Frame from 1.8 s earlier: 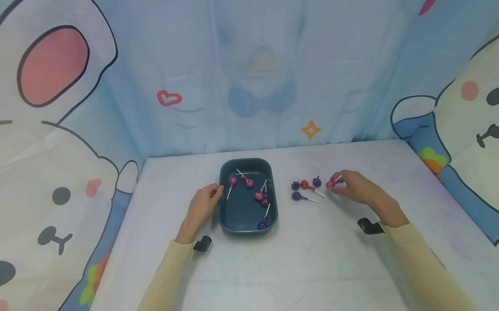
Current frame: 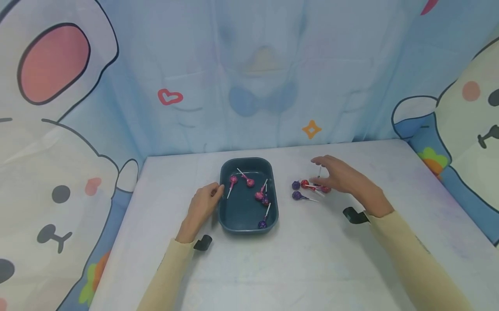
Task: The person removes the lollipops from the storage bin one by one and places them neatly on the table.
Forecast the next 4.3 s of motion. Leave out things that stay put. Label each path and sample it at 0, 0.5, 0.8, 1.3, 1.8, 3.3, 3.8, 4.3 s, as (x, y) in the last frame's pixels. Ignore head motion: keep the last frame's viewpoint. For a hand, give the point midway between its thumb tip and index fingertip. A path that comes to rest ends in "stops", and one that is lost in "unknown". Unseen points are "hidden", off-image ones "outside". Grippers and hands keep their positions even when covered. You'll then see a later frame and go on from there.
purple lollipop: (263, 225) (263, 225) (263, 225) (263, 225) hidden (258, 204) (263, 193) (272, 189)
right hand: (322, 172) (298, 170) (281, 179) (267, 209) (273, 219) (269, 207) (273, 197) (286, 189)

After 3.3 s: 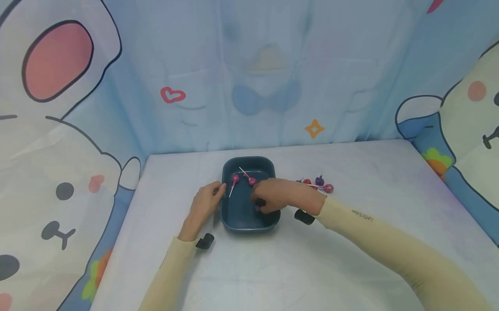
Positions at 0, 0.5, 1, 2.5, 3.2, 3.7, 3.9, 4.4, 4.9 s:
purple lollipop: (260, 203) (265, 192) (275, 188) (330, 168) (336, 179) stops
right hand: (271, 206) (275, 196) (288, 188) (341, 170) (346, 179) (346, 180) (343, 176) (333, 162) (310, 155)

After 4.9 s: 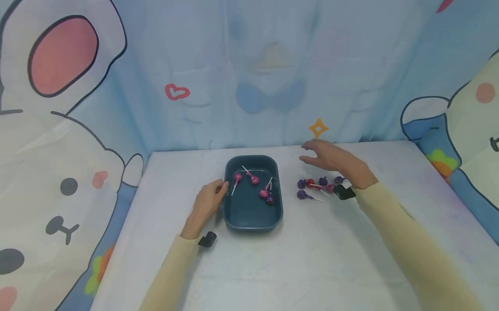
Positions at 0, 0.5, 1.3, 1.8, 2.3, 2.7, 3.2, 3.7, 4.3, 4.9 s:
pink lollipop: (264, 194) (264, 194) (264, 194) hidden hidden hidden hidden (265, 176) (283, 167) (320, 163)
right hand: (314, 155) (292, 159) (273, 189) (274, 191) (275, 192) (273, 192) (269, 187) (277, 181) (296, 171) (330, 168)

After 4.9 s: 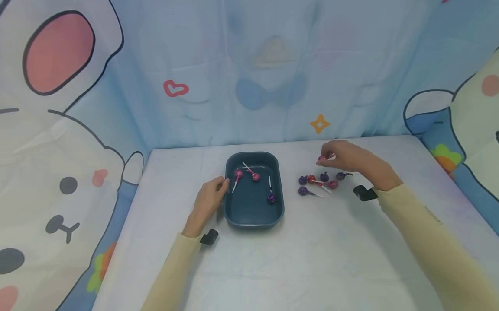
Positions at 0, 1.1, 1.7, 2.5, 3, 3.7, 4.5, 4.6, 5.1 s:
pink lollipop: (321, 160) (338, 168) (337, 168) hidden hidden (337, 167) stops
right hand: (331, 164) (348, 170) (346, 168) (328, 155) (304, 154) (275, 160) (269, 178) stops

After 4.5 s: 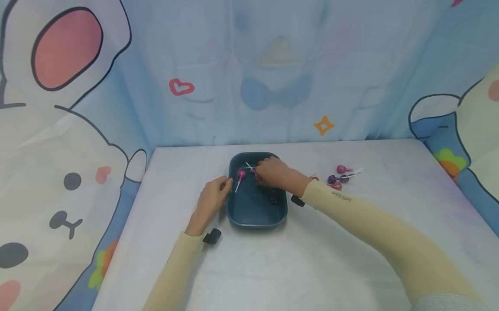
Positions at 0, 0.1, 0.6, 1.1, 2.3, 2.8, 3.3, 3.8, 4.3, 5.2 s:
pink lollipop: (257, 177) (257, 177) (257, 176) (256, 176) (262, 163) (277, 152) (303, 157) (314, 164) (315, 164) hidden
right hand: (273, 179) (273, 179) (272, 176) (273, 177) (279, 167) (292, 157) (317, 161) (329, 168) (329, 170) (300, 146)

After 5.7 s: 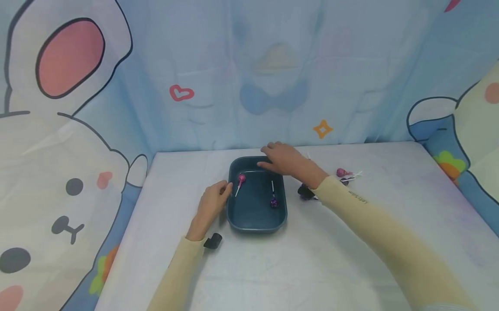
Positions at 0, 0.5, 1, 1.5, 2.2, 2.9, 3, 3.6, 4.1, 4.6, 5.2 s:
pink lollipop: (242, 178) (242, 178) (242, 178) (241, 179) (244, 176) (251, 173) (254, 171) (269, 165) (291, 162) (297, 170) (295, 178)
right hand: (275, 158) (263, 168) (259, 174) (257, 177) (261, 175) (267, 173) (269, 172) (284, 168) (303, 164) (309, 172) (310, 178)

